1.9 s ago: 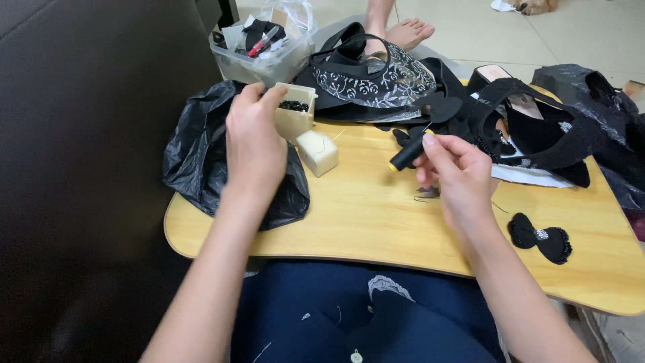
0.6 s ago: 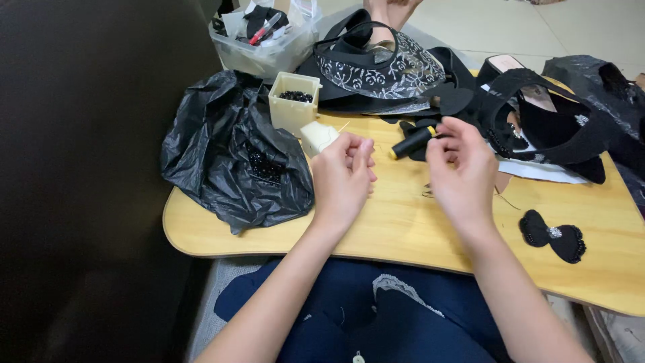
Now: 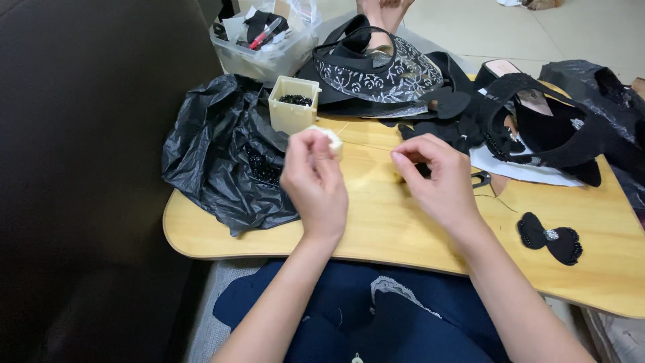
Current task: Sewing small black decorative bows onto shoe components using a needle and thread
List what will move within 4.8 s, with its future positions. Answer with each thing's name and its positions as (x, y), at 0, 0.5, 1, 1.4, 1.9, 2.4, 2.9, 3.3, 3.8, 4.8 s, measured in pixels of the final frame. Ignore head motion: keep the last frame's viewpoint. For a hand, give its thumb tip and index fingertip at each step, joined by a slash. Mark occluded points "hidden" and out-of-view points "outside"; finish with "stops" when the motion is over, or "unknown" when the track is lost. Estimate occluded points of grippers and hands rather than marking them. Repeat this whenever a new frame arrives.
clear needle tube with red cap: (265, 33) (265, 33) (265, 33) (265, 33) (265, 33) (265, 33) (265, 33) (281, 24) (273, 1) (387, 134)
left hand: (322, 133)/(331, 142) (316, 129)/(325, 138) (388, 143)/(381, 144) (382, 136)/(375, 144) (387, 130)/(381, 139) (376, 129)/(371, 141) (287, 47)/(286, 73) (272, 36)/(254, 39) (270, 10)/(262, 27) (380, 137)/(376, 146)
right hand: (395, 156)/(393, 155) (408, 156)/(405, 144) (404, 161)/(398, 159) (399, 149)/(398, 133) (383, 132)/(379, 107) (388, 130)/(389, 138) (386, 141)/(388, 142) (389, 141)/(392, 144) (390, 140)/(392, 144) (408, 147)/(378, 128)

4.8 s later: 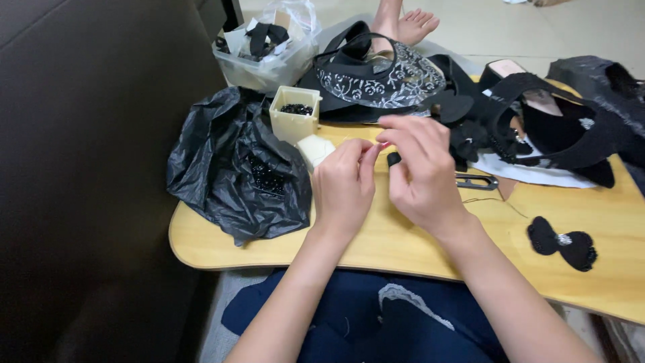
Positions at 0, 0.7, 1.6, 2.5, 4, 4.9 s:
sewing needle: hidden (361, 152) (363, 152) (386, 146) (390, 142) (383, 137)
left hand: (377, 147)/(374, 156) (358, 141)/(358, 151) (357, 141)/(358, 148) (343, 135)/(345, 145) (354, 122)/(340, 133) (360, 127)/(353, 126)
right hand: (405, 157)/(375, 139) (375, 152)/(369, 148) (372, 154)/(368, 152) (389, 147)/(386, 146) (392, 146)/(388, 142) (389, 141)/(385, 139)

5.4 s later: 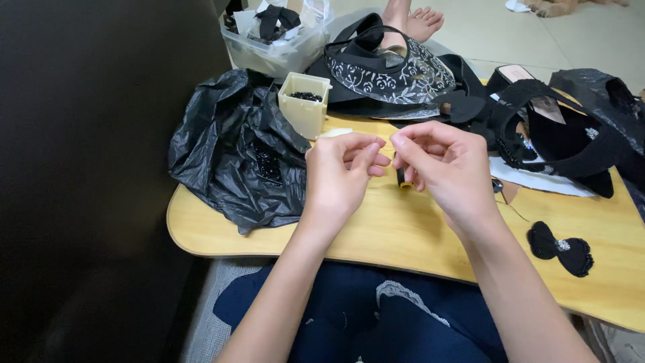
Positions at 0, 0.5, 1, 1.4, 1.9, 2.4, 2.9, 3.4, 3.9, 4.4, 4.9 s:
clear needle tube with red cap: hidden hidden (419, 160) (418, 160) hidden hidden hidden (432, 193) (445, 194) hidden hidden
sewing needle: (391, 139) (388, 148) (388, 146) (387, 146) (387, 147) (387, 148) (387, 154) (392, 163) (404, 163) (445, 166) (448, 160)
left hand: (376, 145)/(382, 138) (379, 147)/(380, 147) (379, 146)/(380, 149) (379, 146)/(380, 148) (378, 146)/(379, 147) (378, 146)/(379, 148) (380, 148)/(382, 151) (380, 155)/(386, 156) (389, 153)/(392, 154) (392, 164)/(396, 160) (393, 133)/(396, 137)
right hand: (398, 140)/(395, 133) (391, 151)/(393, 146) (393, 152)/(392, 147) (394, 152)/(393, 147) (393, 153)/(391, 146) (391, 152)/(392, 147) (393, 158)/(392, 153) (403, 163)/(398, 144) (415, 163)/(412, 143) (461, 173)/(455, 165) (456, 161)/(448, 157)

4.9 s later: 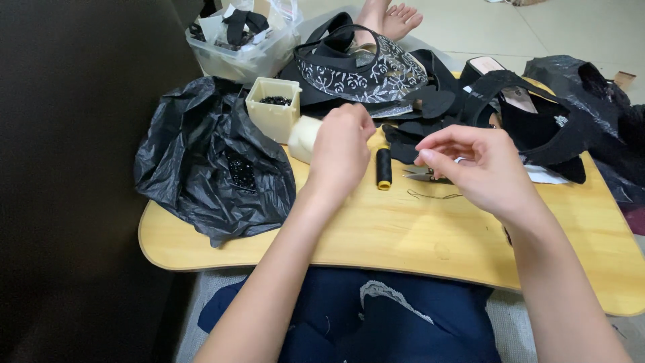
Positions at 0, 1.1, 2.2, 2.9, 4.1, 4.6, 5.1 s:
sewing needle: (418, 156) (348, 189) (374, 142) (372, 142) (365, 156) (362, 168) (369, 168)
left hand: (364, 132)/(367, 136) (296, 96)/(302, 115) (348, 156)/(365, 138) (346, 153)/(367, 141) (356, 154)/(362, 141) (363, 150)/(359, 155) (300, 116)/(296, 116)
right hand: (426, 157)/(419, 153) (353, 192)/(351, 188) (382, 140)/(379, 140) (383, 142)/(379, 143) (371, 154)/(366, 149) (374, 158)/(367, 155) (376, 153)/(374, 151)

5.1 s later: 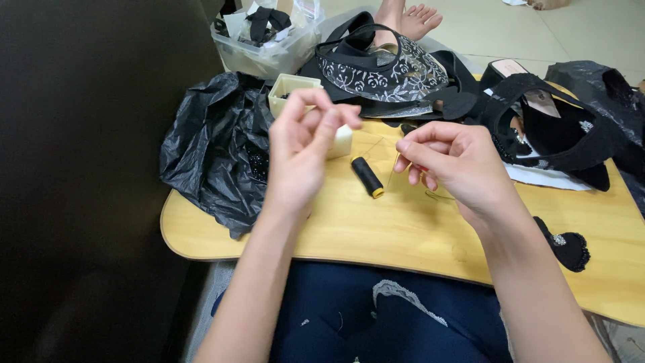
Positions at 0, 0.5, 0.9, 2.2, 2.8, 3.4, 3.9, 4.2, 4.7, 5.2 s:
clear needle tube with red cap: hidden hidden hidden hidden (440, 161) (427, 151) (435, 158) (432, 158) (451, 161) hidden
sewing needle: (395, 165) (410, 145) (410, 143) (415, 138) hidden hidden (418, 156) (413, 154) (409, 149) (418, 150)
left hand: (333, 110)/(329, 110) (241, 98)/(235, 95) (240, 116)/(243, 107) (311, 124)/(306, 133) (354, 145)/(346, 150) (389, 158)/(397, 145) (411, 162)/(403, 158) (408, 159)/(408, 158) (395, 151)/(393, 153) (372, 144)/(370, 150)
right hand: (404, 150)/(401, 149) (417, 141)/(413, 137) (420, 138)/(415, 139) (423, 139)/(415, 137) (421, 150)/(417, 148) (410, 157)/(413, 127) (432, 167)/(420, 125) (428, 167)/(416, 133) (424, 163)/(420, 162) (433, 164)/(426, 165)

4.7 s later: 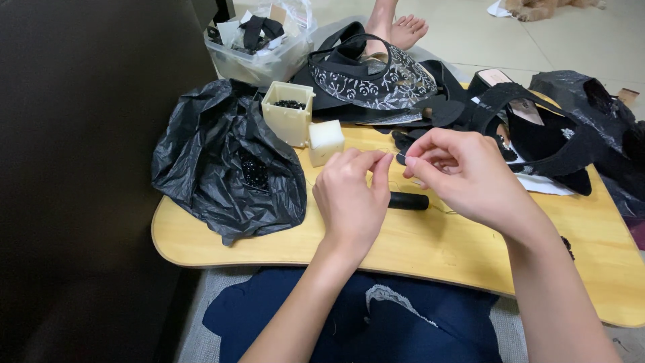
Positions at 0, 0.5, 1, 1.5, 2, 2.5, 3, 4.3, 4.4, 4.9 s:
clear needle tube with red cap: (439, 166) hidden hidden hidden hidden hidden hidden hidden hidden (244, 42)
sewing needle: (399, 154) (407, 156) (474, 147) (514, 151) (515, 149) (510, 149) (530, 135) (349, 104) (343, 104) (289, 122)
left hand: (385, 157)/(384, 158) (363, 150)/(361, 156) (352, 153)/(349, 156) (333, 138)/(329, 143) (312, 126)/(312, 129) (277, 124)/(282, 123) (257, 127)/(260, 128) (321, 109)/(324, 112) (333, 111)/(333, 112) (286, 125)/(291, 127)
right hand: (414, 168)/(410, 167) (422, 169)/(415, 171) (495, 159)/(493, 157) (533, 149)/(526, 152) (535, 139)/(531, 142) (519, 146)/(515, 145) (541, 137)/(534, 133) (361, 100)/(352, 98) (356, 98)/(347, 96) (264, 21)/outside

